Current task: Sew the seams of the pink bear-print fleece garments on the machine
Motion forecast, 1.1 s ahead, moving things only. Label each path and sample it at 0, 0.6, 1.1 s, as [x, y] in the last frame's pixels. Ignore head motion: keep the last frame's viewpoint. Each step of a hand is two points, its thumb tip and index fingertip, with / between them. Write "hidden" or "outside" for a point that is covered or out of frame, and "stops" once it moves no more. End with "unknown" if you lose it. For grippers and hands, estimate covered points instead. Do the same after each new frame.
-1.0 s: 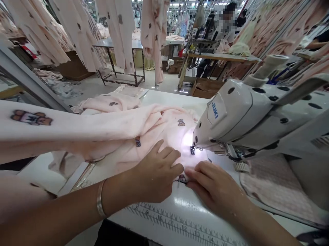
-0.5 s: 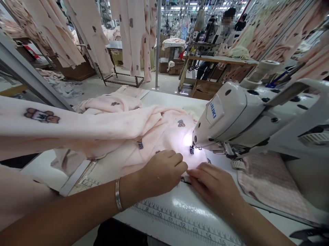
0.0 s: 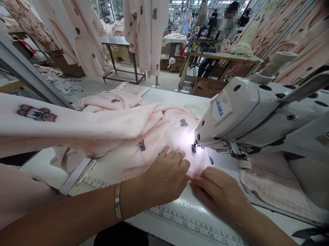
pink bear-print fleece garment: [131, 135] [136, 131] [139, 131]
left hand: [189, 177]/[186, 173] [189, 161]/[191, 152] [190, 161]/[188, 166]
right hand: [195, 181]/[194, 185] [196, 168]/[194, 169] [209, 157]/[201, 163]

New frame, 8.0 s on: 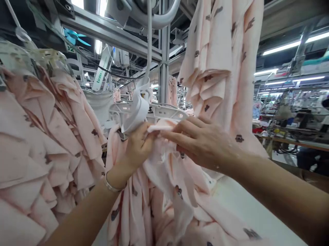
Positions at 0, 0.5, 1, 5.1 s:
pink bear-print fleece garment: [200, 212] [203, 225] [204, 230] [207, 240]
rounded pink fleece pocket piece: [170, 167] outside hidden hidden

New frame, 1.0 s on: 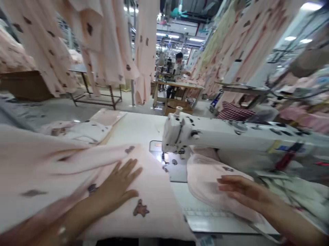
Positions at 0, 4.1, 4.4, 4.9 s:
left hand: [137, 189]/[143, 169] [172, 192]/[174, 188] [170, 193]/[165, 177] [179, 208]/[176, 201]
right hand: [231, 187]/[224, 182] [191, 218]/[182, 207] [188, 212]/[182, 210] [190, 215]/[186, 214]

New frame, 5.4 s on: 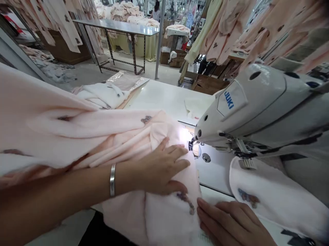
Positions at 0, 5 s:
left hand: [188, 190]/[189, 166] [192, 165]/[189, 157]

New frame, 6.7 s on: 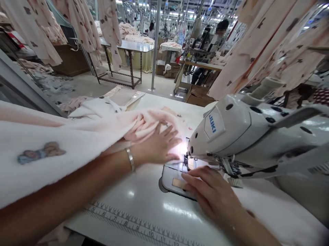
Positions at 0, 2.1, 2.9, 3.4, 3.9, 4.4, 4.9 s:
pink bear-print fleece garment: [103, 137] [81, 167] [81, 172] [88, 176] [101, 158] [107, 167] [107, 166]
left hand: [181, 165]/[182, 147] [168, 166]/[171, 173] [180, 204]/[180, 187] [185, 208]/[182, 193] [188, 186]/[184, 175] [182, 194]/[182, 198] [180, 197]/[184, 198]
right hand: [193, 186]/[183, 177] outside/[190, 244] outside/[168, 241] [202, 182]/[198, 182] [203, 166]/[204, 165] [191, 214]/[184, 213] [195, 195]/[187, 185]

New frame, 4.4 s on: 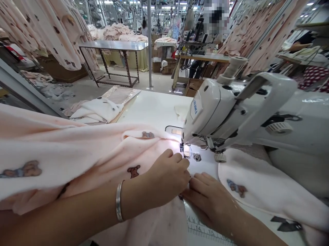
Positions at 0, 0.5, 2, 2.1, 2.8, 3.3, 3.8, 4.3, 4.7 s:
pink bear-print fleece garment: [108, 157] [108, 157] [111, 132] [111, 138] [111, 141] [112, 142] [115, 136] [116, 137] [119, 137]
left hand: [177, 176]/[178, 180] [176, 179]/[180, 180] [179, 128]/[181, 129] [176, 143]/[178, 140] [171, 178]/[169, 182] [174, 172]/[177, 167] [177, 159]/[177, 154] [181, 161]/[176, 165] [180, 158]/[177, 161]
right hand: [187, 193]/[180, 192] [190, 177]/[182, 169] [200, 159]/[198, 160] [191, 174]/[186, 169] [185, 186]/[181, 183] [184, 181]/[182, 182] [186, 164]/[184, 166] [194, 156]/[189, 158] [195, 160]/[191, 153]

